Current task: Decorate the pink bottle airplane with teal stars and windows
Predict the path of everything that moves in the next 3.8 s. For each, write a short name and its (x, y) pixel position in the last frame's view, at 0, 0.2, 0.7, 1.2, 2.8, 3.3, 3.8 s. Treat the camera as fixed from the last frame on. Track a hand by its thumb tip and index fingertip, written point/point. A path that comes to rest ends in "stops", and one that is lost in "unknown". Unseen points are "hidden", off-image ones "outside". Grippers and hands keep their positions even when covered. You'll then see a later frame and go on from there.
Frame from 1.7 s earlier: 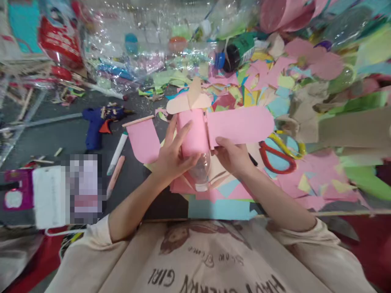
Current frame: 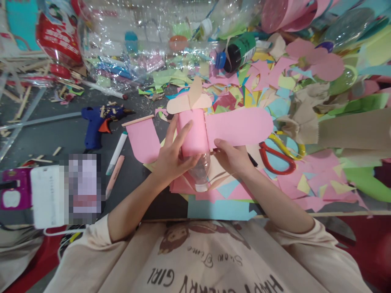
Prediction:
right hand: (212, 140)/(216, 147) (213, 139)/(217, 140) (212, 148)/(212, 143) unknown

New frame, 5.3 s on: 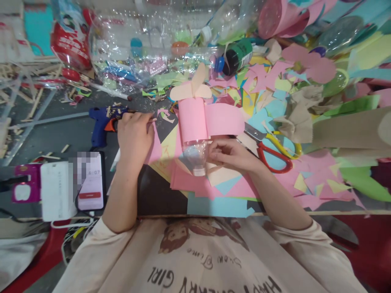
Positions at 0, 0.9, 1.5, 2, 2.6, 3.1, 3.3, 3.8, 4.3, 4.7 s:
pink paper wing: (154, 146) (232, 124) (248, 118) (244, 117) (241, 120) (245, 121) (245, 121) (244, 122) stops
blue hot glue gun: (103, 120) (103, 120) (103, 120) (102, 108) (164, 121) (165, 127) (166, 128) stops
left hand: (155, 124)/(156, 119) (215, 156)/(227, 149) (110, 117)/(100, 113) (111, 116)/(90, 117) (172, 134)/(150, 114) (169, 142)/(154, 126) (169, 141)/(156, 129) (168, 142)/(159, 132) stops
right hand: (206, 156)/(210, 159) (233, 173)/(211, 166) (225, 128)/(222, 147) (235, 121)/(234, 143) (223, 132)/(224, 141) (222, 133)/(220, 142) (223, 132)/(220, 142) (222, 132)/(220, 143) (221, 134)/(219, 146) (222, 136)/(217, 148)

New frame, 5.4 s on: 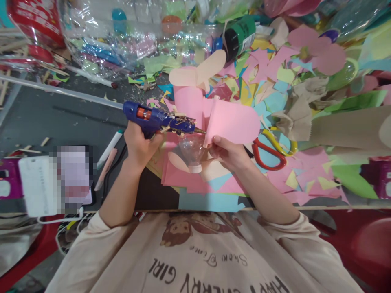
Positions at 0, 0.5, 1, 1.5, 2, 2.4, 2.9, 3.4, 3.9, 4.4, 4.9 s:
pink paper wing: (234, 123) (232, 124) (231, 124) (229, 125) (227, 125) (227, 127) (227, 129) (225, 129) (225, 130) (226, 130) (228, 128)
blue hot glue gun: (155, 120) (154, 120) (153, 119) (152, 118) (149, 114) (147, 113) (144, 112) (141, 110) (140, 110) (139, 109) (133, 104)
left hand: (156, 133)/(145, 120) (156, 133)/(146, 121) (155, 132)/(147, 121) (153, 131)/(145, 120) (151, 129)/(142, 115) (150, 129)/(139, 113) (148, 127)/(141, 112) (146, 126)/(139, 113) (148, 126)/(138, 116) (148, 126)/(137, 113) (152, 120)/(117, 97)
right hand: (211, 136)/(208, 146) (209, 137)/(209, 149) (209, 140)/(212, 155) (208, 141)/(213, 159) (208, 144)/(212, 160) (207, 145)/(211, 161) (205, 146)/(214, 163) (205, 148)/(212, 162) (203, 149)/(214, 163) (203, 150)/(214, 163) (207, 150)/(212, 159)

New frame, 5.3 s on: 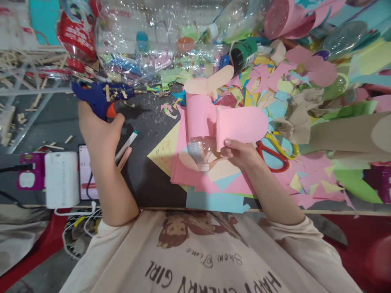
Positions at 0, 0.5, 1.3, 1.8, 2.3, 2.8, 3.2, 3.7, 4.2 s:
pink paper wing: hidden hidden (233, 121) (233, 120) (239, 114) (239, 120) stops
pink paper wing: (241, 126) (241, 124) (144, 70) (134, 114) (145, 122) (153, 124) (158, 123) stops
blue hot glue gun: (101, 95) (116, 117) stops
left hand: (122, 117)/(102, 104) (138, 101)/(135, 104) (159, 97)/(145, 99) (150, 121)/(142, 124) (158, 128)/(148, 125) (169, 129)/(162, 129) (172, 129)/(166, 130) stops
right hand: (222, 141)/(229, 150) (220, 143)/(231, 147) (223, 135)/(228, 149) (226, 137)/(224, 142) (214, 127)/(219, 133) stops

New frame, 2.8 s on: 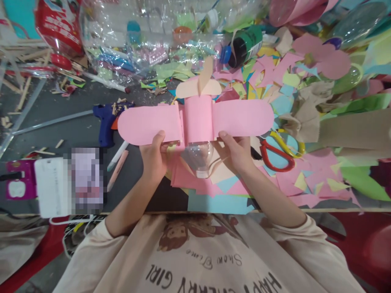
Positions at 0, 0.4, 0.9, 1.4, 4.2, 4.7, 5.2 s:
pink paper wing: (243, 118) (242, 119) (242, 119) (242, 118) (236, 122) stops
pink paper wing: (150, 125) (156, 124) (155, 124) (156, 123) hidden (164, 132) (170, 135)
right hand: (219, 131)/(223, 129) (218, 130)/(222, 132) (219, 130)/(221, 131) (218, 130)/(221, 132) (208, 140)/(203, 132) stops

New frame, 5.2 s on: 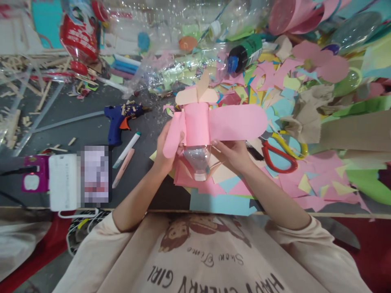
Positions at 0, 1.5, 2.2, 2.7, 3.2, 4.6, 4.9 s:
pink bottle airplane: (197, 130) (200, 134) (203, 117) (203, 103) (204, 100) (202, 103) (202, 103)
pink paper wing: (238, 122) (242, 124) (204, 63) (196, 52) (198, 45) (197, 63) (197, 63)
pink paper wing: (175, 135) (172, 136) (201, 152) (209, 141) (198, 127) (199, 120) (199, 120)
beige paper sheet: (221, 168) (221, 168) (221, 168) (221, 168) (226, 146) (209, 161) (207, 161)
left hand: (187, 131)/(176, 141) (186, 138)/(177, 153) (168, 135)/(178, 133) (179, 135)/(186, 127) (184, 137)/(186, 125) (189, 138)/(191, 117) (193, 140)/(190, 125)
right hand: (211, 141)/(207, 135) (217, 135)/(210, 132) (199, 88)/(208, 97) (234, 146)/(225, 143) (231, 172)/(223, 153) unknown

